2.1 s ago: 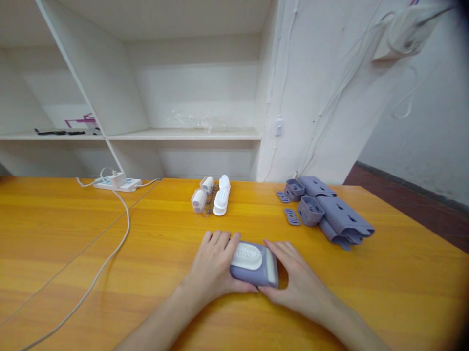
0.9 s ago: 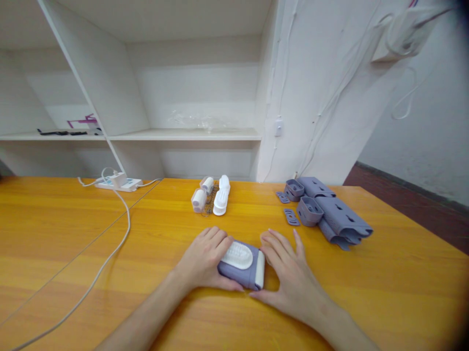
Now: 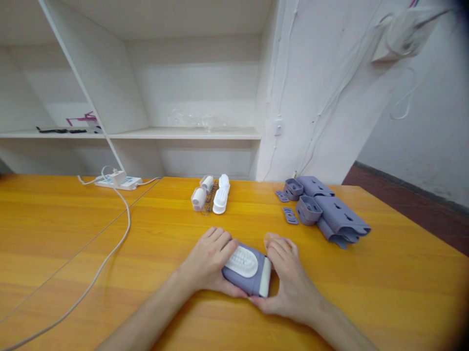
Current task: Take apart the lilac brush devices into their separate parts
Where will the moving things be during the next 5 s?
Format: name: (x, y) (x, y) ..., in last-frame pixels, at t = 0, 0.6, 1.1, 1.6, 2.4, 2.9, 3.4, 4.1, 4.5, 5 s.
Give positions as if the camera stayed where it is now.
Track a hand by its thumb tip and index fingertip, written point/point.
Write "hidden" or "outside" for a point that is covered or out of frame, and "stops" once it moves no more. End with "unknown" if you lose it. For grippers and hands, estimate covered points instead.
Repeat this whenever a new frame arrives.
lilac brush body shell: (239, 269) (237, 271) (234, 262) (234, 263) (228, 253) (227, 251) (225, 247) (226, 247) (226, 247) (226, 240)
clear plastic cap: hidden hidden hidden hidden (272, 257) (272, 257) (271, 236) (268, 237) (259, 227) (259, 225)
white lint roller: (265, 277) (263, 277) (261, 275) (261, 279) (266, 258) (271, 254) (270, 236) (267, 237) (259, 227) (258, 225)
white oval brush head: (241, 260) (240, 262) (239, 260) (239, 262) (228, 244) (228, 242) (227, 239) (227, 239) (228, 239) (226, 233)
left hand: (249, 299)/(239, 251) (243, 301)/(241, 251) (240, 290)/(237, 251) (238, 291)/(235, 252) (235, 277)/(228, 235) (234, 274)/(228, 235) (235, 269)/(228, 234) (236, 268)/(228, 233) (236, 268)/(228, 233) (238, 261)/(227, 222)
right hand: (255, 297)/(259, 255) (256, 312)/(266, 266) (265, 289)/(255, 253) (271, 294)/(253, 254) (271, 274)/(268, 237) (277, 258)/(267, 240) (277, 251)/(268, 229) (270, 249)/(269, 239) (273, 237)/(264, 225) (271, 240)/(264, 222)

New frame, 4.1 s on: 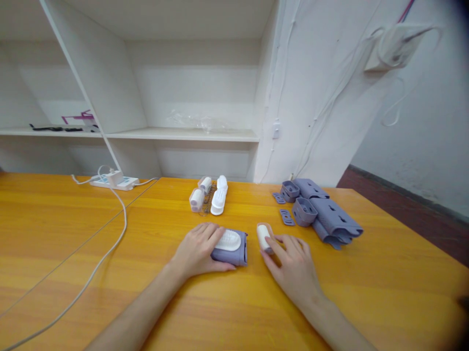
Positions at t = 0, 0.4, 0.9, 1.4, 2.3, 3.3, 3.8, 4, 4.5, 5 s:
lilac brush body shell: (224, 248) (224, 247) (223, 241) (230, 247) (248, 257) (238, 262) (239, 269) (239, 269) (240, 261) (235, 282)
clear plastic cap: (265, 238) (257, 228) (256, 226) (262, 225) stops
white lint roller: (265, 238) (256, 228) (256, 226) (262, 224) stops
white oval brush head: (225, 240) (226, 240) (224, 234) (231, 239) (249, 246) (241, 253) (239, 256) (237, 253) (238, 248) (233, 269)
lilac end cup: hidden hidden hidden hidden (225, 256) (223, 237) hidden hidden hidden hidden
left hand: (233, 268)/(226, 234) (233, 268)/(226, 234) (235, 262)/(225, 223) (234, 266)/(225, 227) (238, 274)/(232, 228) (250, 270)/(233, 229) (249, 273)/(234, 225) (246, 267)/(235, 228) (247, 268)/(236, 234) (240, 292)/(235, 259)
right hand: (267, 250)/(266, 240) (270, 238)/(261, 226) (268, 241)/(261, 223) (255, 261)/(252, 235) (256, 265)/(260, 233) (249, 289)/(255, 240) (247, 294)/(251, 243) (247, 293)/(249, 244) (254, 281)/(252, 241) (256, 306)/(251, 247)

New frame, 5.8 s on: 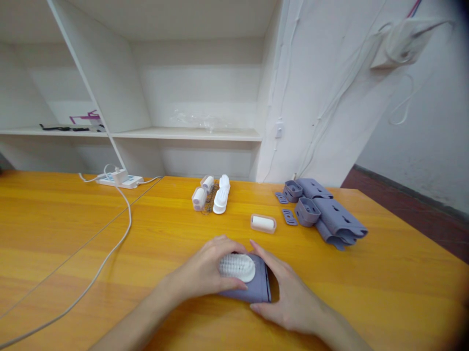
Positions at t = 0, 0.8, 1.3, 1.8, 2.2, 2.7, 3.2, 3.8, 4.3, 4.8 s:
lilac brush body shell: (236, 279) (233, 278) (231, 275) (232, 276) (232, 273) (239, 267) (265, 257) (236, 249) (241, 239) (251, 224)
white oval brush head: (237, 267) (237, 268) (229, 226) (228, 228) (236, 220) (227, 224) stops
lilac end cup: hidden (201, 282) (202, 271) (203, 270) (203, 269) (213, 260) (230, 266) (257, 277) (259, 265) (268, 246)
left hand: (245, 290)/(249, 257) (225, 292)/(245, 260) (221, 244)/(232, 227) (224, 241)/(228, 229) (240, 225)/(236, 207) (225, 291)/(223, 234) (246, 293)/(231, 244) (239, 260)/(235, 243) (243, 248)/(240, 235) (252, 233)/(247, 220)
right hand: (258, 307)/(255, 244) (260, 305)/(255, 243) (260, 304)/(255, 244) (262, 308)/(252, 249) (261, 302)/(254, 247) (262, 290)/(260, 243) (278, 255)/(285, 231) (260, 267)/(252, 258) (255, 268)/(248, 256) (263, 245)/(261, 245)

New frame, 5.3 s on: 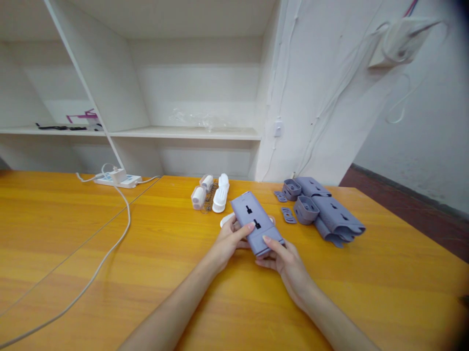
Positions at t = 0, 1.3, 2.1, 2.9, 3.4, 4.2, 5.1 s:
lilac brush body shell: (254, 220) (253, 217) (257, 214) (256, 215) (257, 214) (232, 196) (206, 195)
lilac end cup: (270, 243) (264, 237) (266, 236) (263, 238) (264, 237) (258, 244) (298, 236)
left hand: (254, 224)/(252, 216) (248, 216)/(250, 213) (254, 218)/(255, 210) (253, 219)/(253, 210) (253, 217)/(254, 209) (230, 202)/(228, 198) (204, 197)/(203, 196)
right hand: (266, 236)/(260, 237) (258, 233)/(257, 233) (260, 238)/(260, 226) (260, 237)/(258, 227) (260, 235)/(260, 227) (256, 246)/(259, 231) (298, 232)/(303, 223)

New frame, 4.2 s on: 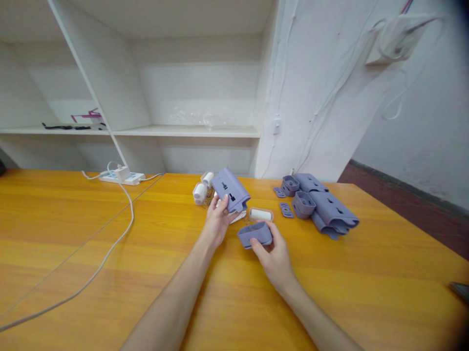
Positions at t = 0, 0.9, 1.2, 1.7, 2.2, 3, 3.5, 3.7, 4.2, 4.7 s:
lilac brush body shell: (230, 189) (207, 189) (236, 217) (251, 238) (254, 233) (251, 235) stops
lilac end cup: (255, 235) (295, 227) (292, 221) (290, 220) (286, 220) (277, 218) (280, 217) (273, 220) (251, 218) (231, 213)
small lilac slotted plate: hidden (292, 173) (284, 169) (296, 169) (282, 189) (234, 197) (221, 216) (222, 209) hidden hidden
metal coil spring: hidden (292, 196) (287, 191) (292, 190) (283, 202) (254, 210) (247, 212) (243, 212) (257, 219) (271, 226)
left hand: (229, 196)/(227, 193) (204, 192)/(203, 191) (229, 209)/(232, 207) (248, 225)/(248, 231) (252, 256)/(247, 219) (250, 203)/(243, 188) (234, 191)/(235, 212) (236, 196)/(232, 207) (269, 231)/(264, 222) (247, 215)/(231, 218)
right hand: (253, 237)/(257, 223) (292, 223)/(298, 215) (288, 220)/(299, 214) (286, 220)/(296, 212) (281, 221)/(290, 212) (273, 225)/(283, 209) (279, 228)/(278, 218) (275, 231)/(273, 219) (261, 231)/(258, 222) (275, 223)/(275, 222)

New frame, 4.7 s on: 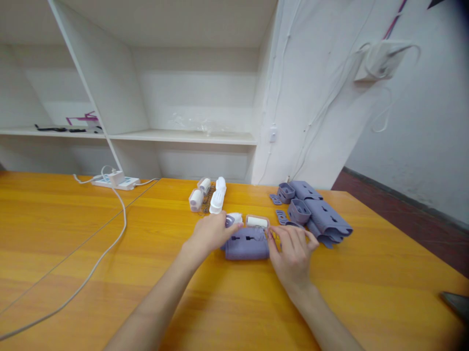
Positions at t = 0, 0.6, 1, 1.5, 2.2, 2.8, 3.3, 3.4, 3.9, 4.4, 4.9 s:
lilac brush body shell: (246, 244) (246, 244) (246, 244) (246, 244) (246, 244) (246, 244) (254, 250) (257, 251) (258, 254) (247, 246) (247, 239)
lilac end cup: (229, 223) (253, 227) (251, 227) (252, 227) (204, 232) (208, 236) stops
metal coil spring: (268, 235) (289, 265) (288, 232) (289, 234) (286, 253) (276, 245) (276, 249) (279, 250) (281, 238) (276, 221) (276, 218)
left hand: (244, 224)/(228, 226) (256, 247)/(256, 212) (262, 236)/(257, 213) (264, 228)/(259, 211) (213, 222)/(205, 221) (230, 224)/(220, 217) (257, 272)/(248, 236) (262, 275)/(248, 240) (274, 270)/(250, 246) (262, 253)/(237, 237) (261, 237)/(239, 230)
right hand: (272, 232)/(271, 232) (271, 247)/(284, 244) (285, 228)/(291, 228) (291, 225)/(296, 228) (283, 227)/(294, 223) (282, 230)/(285, 224) (276, 234)/(274, 230) (278, 235)/(276, 230) (282, 236)/(279, 230) (274, 239)/(268, 225) (274, 238)/(275, 235)

